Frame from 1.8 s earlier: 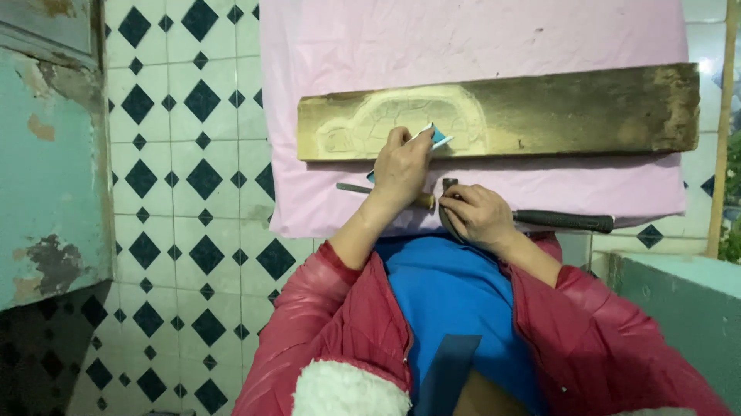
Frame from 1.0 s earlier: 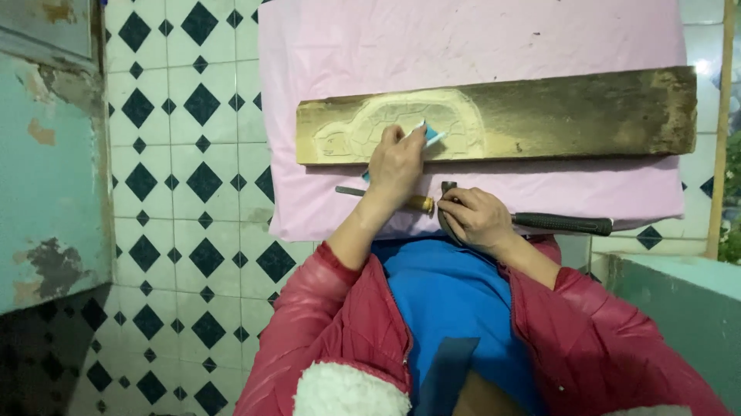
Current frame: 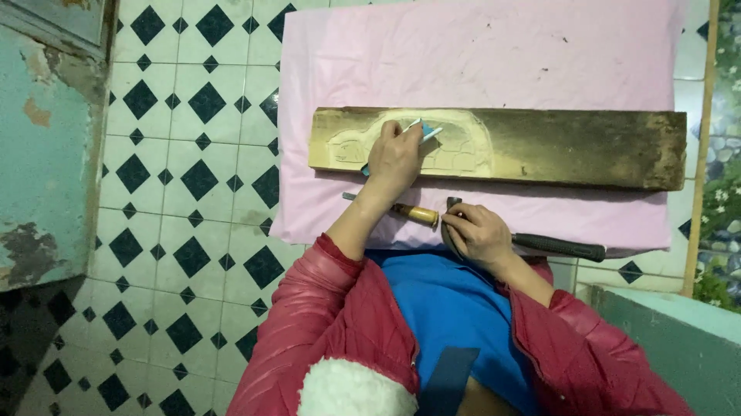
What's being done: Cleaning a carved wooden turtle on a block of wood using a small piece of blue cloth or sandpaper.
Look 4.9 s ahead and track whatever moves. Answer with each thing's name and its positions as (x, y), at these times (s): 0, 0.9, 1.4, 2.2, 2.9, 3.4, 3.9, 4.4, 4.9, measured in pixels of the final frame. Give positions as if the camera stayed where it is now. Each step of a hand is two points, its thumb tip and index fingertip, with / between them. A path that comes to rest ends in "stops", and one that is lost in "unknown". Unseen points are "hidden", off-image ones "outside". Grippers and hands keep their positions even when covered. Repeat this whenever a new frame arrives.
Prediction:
folded blue sandpaper: (423, 134) (393, 139) (388, 147) (376, 157) (415, 169) (440, 177) (422, 160) (450, 142) (470, 143)
left hand: (415, 139)/(419, 129) (396, 147)/(393, 132) (385, 160)/(384, 142) (377, 173)/(374, 154) (415, 179)/(417, 165) (437, 184)/(436, 172) (421, 170)/(422, 160) (448, 149)/(447, 147) (469, 154)/(472, 153)

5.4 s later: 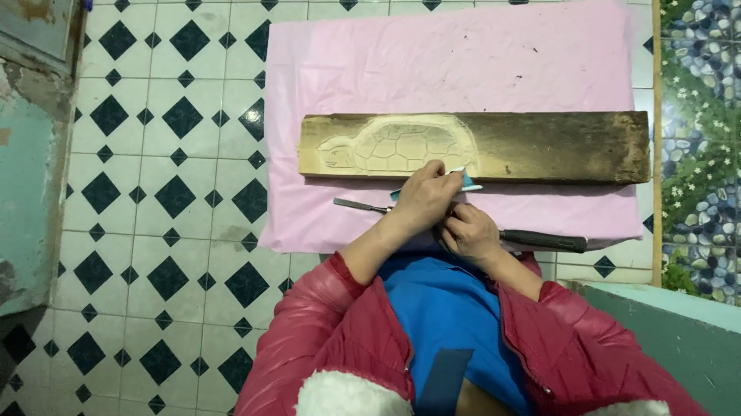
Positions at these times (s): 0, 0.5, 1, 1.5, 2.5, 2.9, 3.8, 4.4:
folded blue sandpaper: (461, 181) (353, 178) (361, 154) (378, 136) (400, 127) (430, 132) (457, 149) (447, 173)
left hand: (454, 184)/(460, 180) (349, 186)/(351, 176) (355, 161)/(357, 153) (378, 143)/(371, 142) (392, 137)/(394, 136) (421, 147)/(425, 136) (448, 157)/(453, 153) (443, 179)/(445, 173)
right hand: (441, 224)/(449, 227) (440, 221)/(436, 219) stops

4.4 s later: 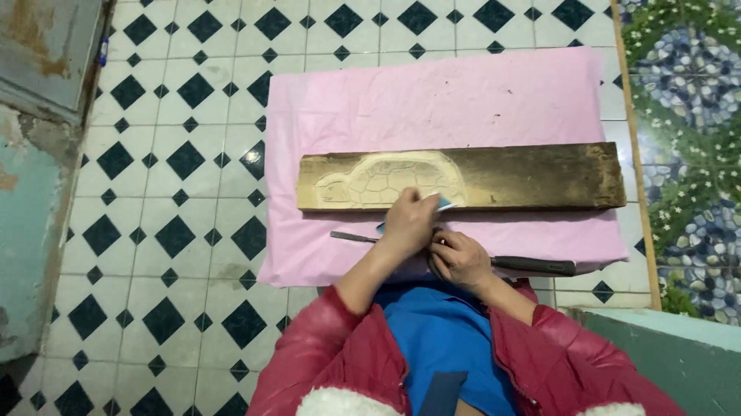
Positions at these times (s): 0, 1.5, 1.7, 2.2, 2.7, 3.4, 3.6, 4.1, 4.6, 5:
folded blue sandpaper: (438, 203) (365, 204) (373, 208) (382, 208) (362, 199) (363, 197) (371, 195) (361, 183) (370, 173) (388, 162)
left hand: (434, 209)/(436, 203) (364, 218)/(364, 213) (366, 223)/(370, 209) (376, 220)/(378, 218) (360, 213)/(363, 208) (365, 206)/(359, 192) (373, 210)/(369, 192) (364, 196)/(361, 186) (374, 185)/(368, 180) (390, 172)/(384, 167)

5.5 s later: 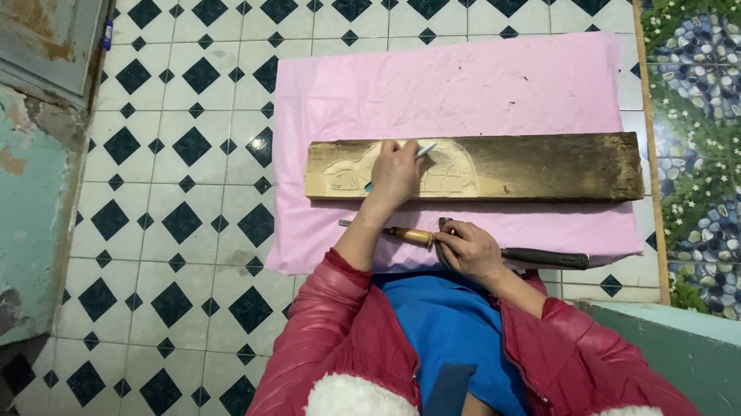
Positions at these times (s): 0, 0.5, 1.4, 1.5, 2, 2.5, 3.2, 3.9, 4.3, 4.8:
folded blue sandpaper: (419, 151) (450, 164) (442, 159) (457, 168) (405, 165) (341, 176) (338, 172) (348, 169) (348, 188) (363, 205)
left hand: (422, 164)/(417, 155) (451, 175)/(446, 165) (438, 164)/(439, 163) (448, 173)/(447, 173) (405, 172)/(404, 167) (347, 186)/(339, 176) (344, 178)/(339, 173) (352, 179)/(345, 175) (349, 196)/(346, 190) (353, 213)/(355, 198)

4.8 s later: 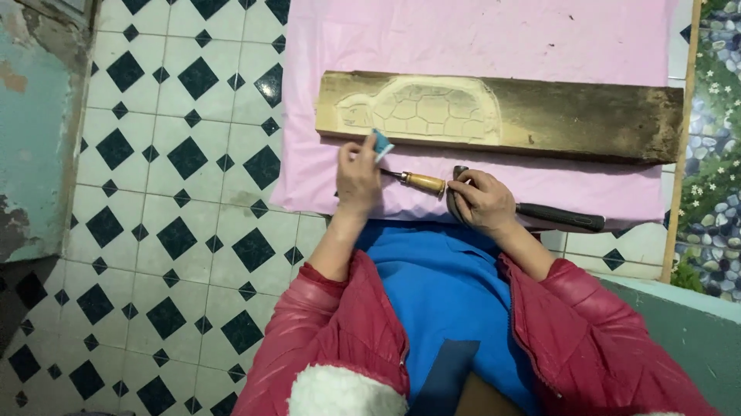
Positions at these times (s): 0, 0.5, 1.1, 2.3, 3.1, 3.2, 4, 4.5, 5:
folded blue sandpaper: (379, 146) (351, 140) (389, 145) (379, 106) (489, 128) (485, 135) (482, 104) (397, 117) (391, 114)
left hand: (367, 153)/(371, 137) (351, 152)/(347, 135) (388, 154)/(387, 157) (374, 113)/(374, 100) (487, 129)/(483, 134) (485, 137)/(480, 142) (476, 107)/(475, 107) (391, 123)/(395, 117) (385, 124)/(386, 108)
right hand: (457, 188)/(451, 183) (457, 188)/(452, 182) (457, 189)/(452, 183) (457, 187)/(454, 183) (459, 193)/(466, 195) (459, 193)/(466, 196) (455, 188)/(452, 182) stops

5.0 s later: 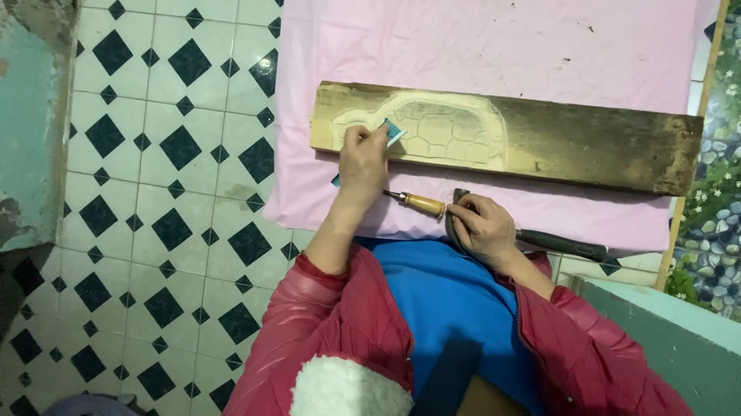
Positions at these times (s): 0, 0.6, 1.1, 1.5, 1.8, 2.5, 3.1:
folded blue sandpaper: (390, 134) (367, 127) (401, 110) (491, 139) (425, 174) (364, 229) (380, 209)
wooden-handled chisel: (403, 198) (403, 198) (403, 198) (403, 198) (403, 198) (403, 198) (441, 197)
left hand: (384, 143)/(385, 128) (361, 140)/(361, 130) (396, 122)/(397, 109) (484, 150)/(488, 144) (416, 177)/(418, 181) (365, 231)/(366, 241) (395, 211)/(391, 217)
right hand: (455, 213)/(451, 208) (454, 212)/(451, 209) (455, 212)/(452, 209) (454, 214)/(453, 210) (456, 218)/(452, 210) (457, 231)/(461, 209) (461, 209)/(465, 191)

